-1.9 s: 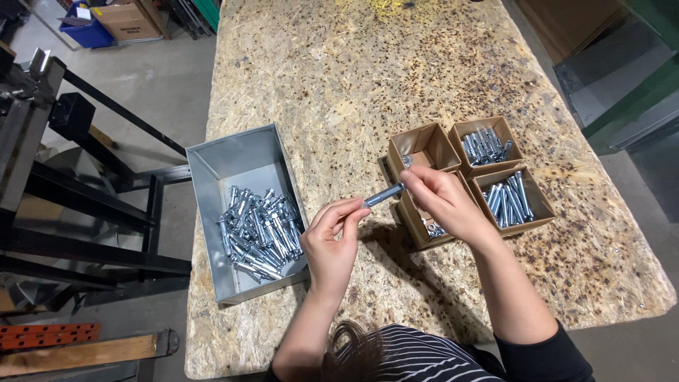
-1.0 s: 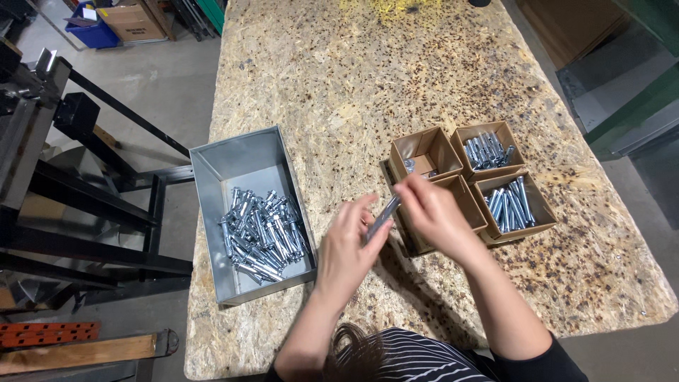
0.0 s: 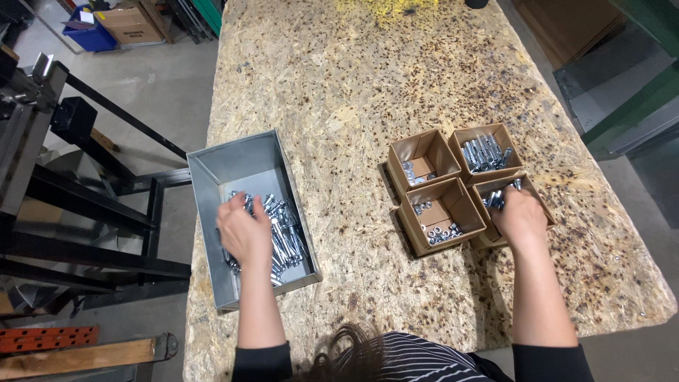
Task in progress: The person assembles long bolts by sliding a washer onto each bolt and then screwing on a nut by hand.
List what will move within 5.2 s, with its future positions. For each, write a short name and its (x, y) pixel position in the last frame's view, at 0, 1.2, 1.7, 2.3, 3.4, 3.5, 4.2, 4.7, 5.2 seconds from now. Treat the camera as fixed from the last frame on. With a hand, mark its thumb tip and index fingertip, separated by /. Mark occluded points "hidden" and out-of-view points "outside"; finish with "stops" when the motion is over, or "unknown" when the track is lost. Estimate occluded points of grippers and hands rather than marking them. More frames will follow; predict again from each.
long steel bolt: hidden (397, 200) (383, 202) (375, 198) (378, 200) (376, 199) (367, 199) (369, 193) (373, 195)
slotted metal sleeve: hidden hidden hidden (495, 150) (374, 203) (372, 201) (364, 201) (365, 197) (371, 198)
flat steel washer: hidden hidden hidden hidden hidden hidden hidden (406, 161) (388, 182)
left hand: (257, 201)/(244, 199) (383, 218)/(374, 199) (364, 222)/(366, 214) (357, 218)/(356, 209) (358, 215)/(356, 208) (356, 214)/(354, 207) (347, 215)/(345, 207) (351, 212)/(350, 204) (355, 213)/(356, 205)
right hand: (491, 215)/(503, 206) (412, 202)/(403, 192) (448, 158)/(437, 149) (492, 150)/(493, 145) (414, 146)/(417, 145) (403, 174)/(409, 163) (411, 170)/(414, 165) (403, 160)/(406, 154) (397, 200)/(402, 179)

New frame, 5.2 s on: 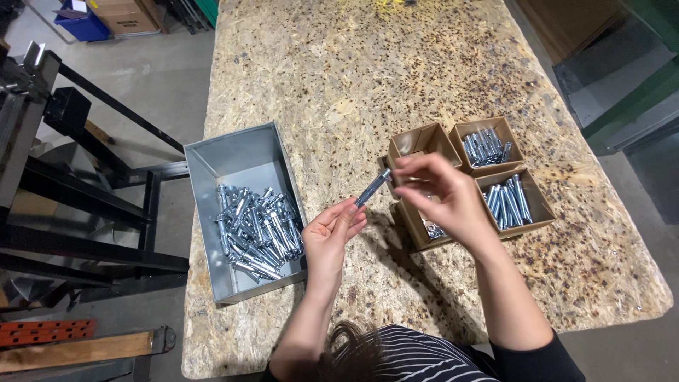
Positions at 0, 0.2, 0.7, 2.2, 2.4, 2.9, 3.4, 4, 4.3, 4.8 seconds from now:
long steel bolt: (371, 189) (371, 188) (375, 187) (373, 188) (378, 191) (383, 196) stops
flat steel washer: (386, 175) (385, 174) (390, 175) (388, 177) (393, 180) (398, 187) (397, 190) stops
steel hex nut: hidden hidden hidden hidden (429, 174) (410, 182) (404, 186) (404, 187) (413, 188) (406, 192)
right hand: (396, 193)/(401, 173) (427, 209)/(434, 204) (418, 208)/(431, 206) (426, 222)/(425, 213) (424, 186)/(422, 173) (412, 189)/(408, 173) (405, 191)/(399, 180) (408, 183)/(402, 174) (417, 183)/(413, 192) (413, 198)/(406, 184)

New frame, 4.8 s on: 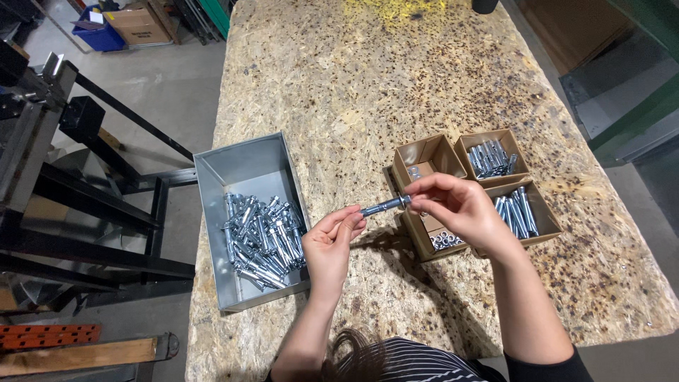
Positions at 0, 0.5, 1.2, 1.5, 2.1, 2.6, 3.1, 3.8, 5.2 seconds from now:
long steel bolt: (384, 206) (386, 207) (385, 210) (385, 209) (369, 200) (258, 206) hidden hidden hidden
slotted metal sleeve: (382, 207) (383, 207) (384, 211) (382, 210) (368, 201) hidden hidden hidden hidden
steel hex nut: (408, 199) (409, 200) (408, 206) (406, 202) (380, 185) hidden hidden hidden hidden
long steel bolt: hidden hidden hidden hidden hidden hidden hidden (518, 189) (386, 208)
left hand: (356, 214)/(354, 206) (359, 216)/(357, 206) (359, 215)/(357, 204) (364, 220)/(360, 209) (358, 221)/(357, 213) (236, 248)/(223, 234) (268, 239)/(262, 224) (369, 221)/(368, 208) (368, 223)/(371, 212)
right hand: (415, 206)/(408, 192) (417, 197)/(408, 207) (411, 198)/(404, 206) (404, 195)/(402, 200) (364, 204)/(362, 192) (258, 216)/(265, 207) (273, 226)/(272, 221) (513, 200)/(526, 197) (401, 193)/(392, 183)

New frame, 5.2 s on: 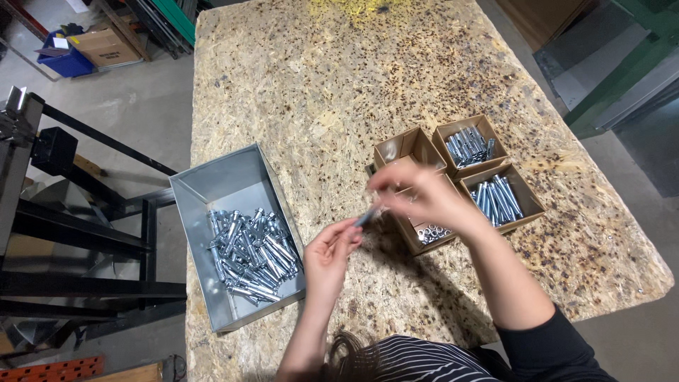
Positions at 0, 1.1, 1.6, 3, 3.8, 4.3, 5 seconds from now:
long steel bolt: (367, 216) (359, 203) (364, 210) (356, 212) stops
slotted metal sleeve: hidden (458, 132) (390, 184) (353, 215) stops
flat steel washer: hidden hidden hidden (395, 160) (366, 195) stops
left hand: (352, 233)/(354, 221) (346, 226)/(349, 215) (348, 230)/(350, 218) (333, 226)/(334, 217) (353, 233)/(355, 222) (354, 234)/(351, 221) (354, 232)/(351, 217)
right hand: (379, 200)/(369, 192) (455, 138)/(459, 129) (386, 190)/(384, 172) (397, 165)/(395, 163) (366, 209)/(364, 191) (416, 212)/(424, 202) (413, 223)/(414, 221)

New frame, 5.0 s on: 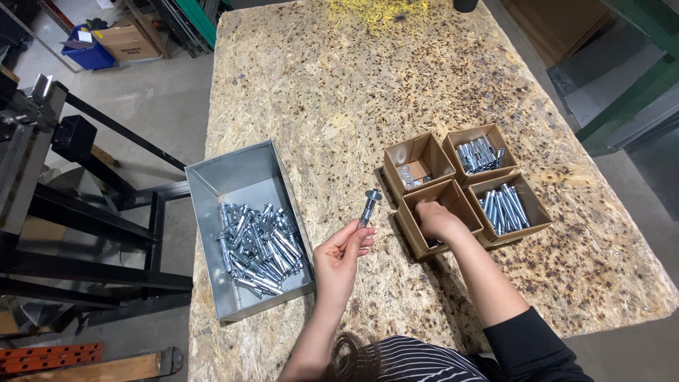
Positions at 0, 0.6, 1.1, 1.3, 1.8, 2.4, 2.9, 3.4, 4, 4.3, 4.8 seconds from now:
long steel bolt: (368, 210) (371, 212) (384, 219) (383, 221) (382, 221) (382, 220) (383, 217) (377, 216) (382, 221) stops
slotted metal sleeve: (367, 212) (370, 214) (382, 221) (381, 222) (380, 222) (380, 221) (381, 219) (375, 219) (380, 222) stops
flat steel washer: (373, 195) (377, 196) (398, 208) (396, 210) hidden hidden (398, 208) (391, 206) (397, 212) stops
steel hex nut: hidden (416, 187) (401, 204) (400, 207) (399, 209) (397, 209) (402, 205) (395, 204) (401, 210) stops
left hand: (364, 232)/(361, 217) (366, 234)/(363, 219) (374, 242)/(373, 226) stops
right hand: (420, 229)/(421, 227) (422, 200)/(416, 191) (404, 209)/(394, 198) (401, 213)/(393, 203) (394, 206)/(393, 206) (391, 203)/(395, 204) (402, 195)/(398, 197) (400, 206)/(393, 191) (404, 206)/(401, 211) stops

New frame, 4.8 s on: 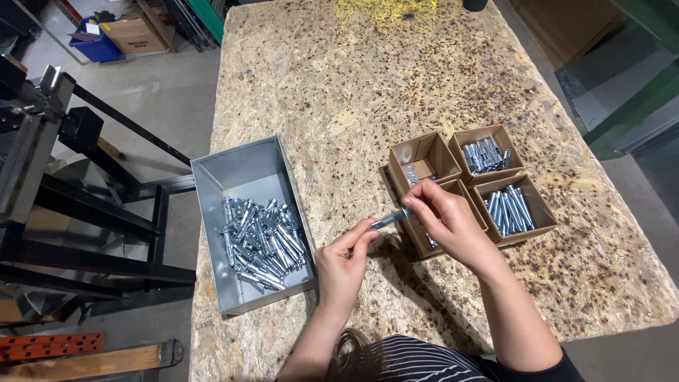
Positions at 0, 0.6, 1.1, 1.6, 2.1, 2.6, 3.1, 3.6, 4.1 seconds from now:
long steel bolt: (388, 220) (378, 210) (283, 194) (262, 214) hidden hidden hidden hidden hidden
flat steel washer: (404, 213) (390, 197) hidden hidden hidden hidden hidden hidden hidden
steel hex nut: (408, 211) (393, 195) hidden hidden hidden hidden hidden hidden hidden
long steel bolt: hidden hidden hidden hidden hidden hidden hidden (500, 171) (377, 216)
left hand: (374, 239)/(374, 225) (370, 233)/(369, 218) (362, 257)/(372, 248) (351, 252)/(357, 245) (379, 237)/(383, 225) (374, 238)/(377, 227) (374, 239)/(378, 228) (381, 240)/(386, 229) (381, 230)/(391, 223)
right hand: (408, 206)/(405, 210) (393, 216)/(387, 192) (274, 205)/(286, 199) (268, 223)/(271, 219) (494, 197)/(511, 198) (488, 197)/(505, 199) (493, 198)/(511, 196) (525, 181)/(529, 173) (379, 248)/(387, 242)

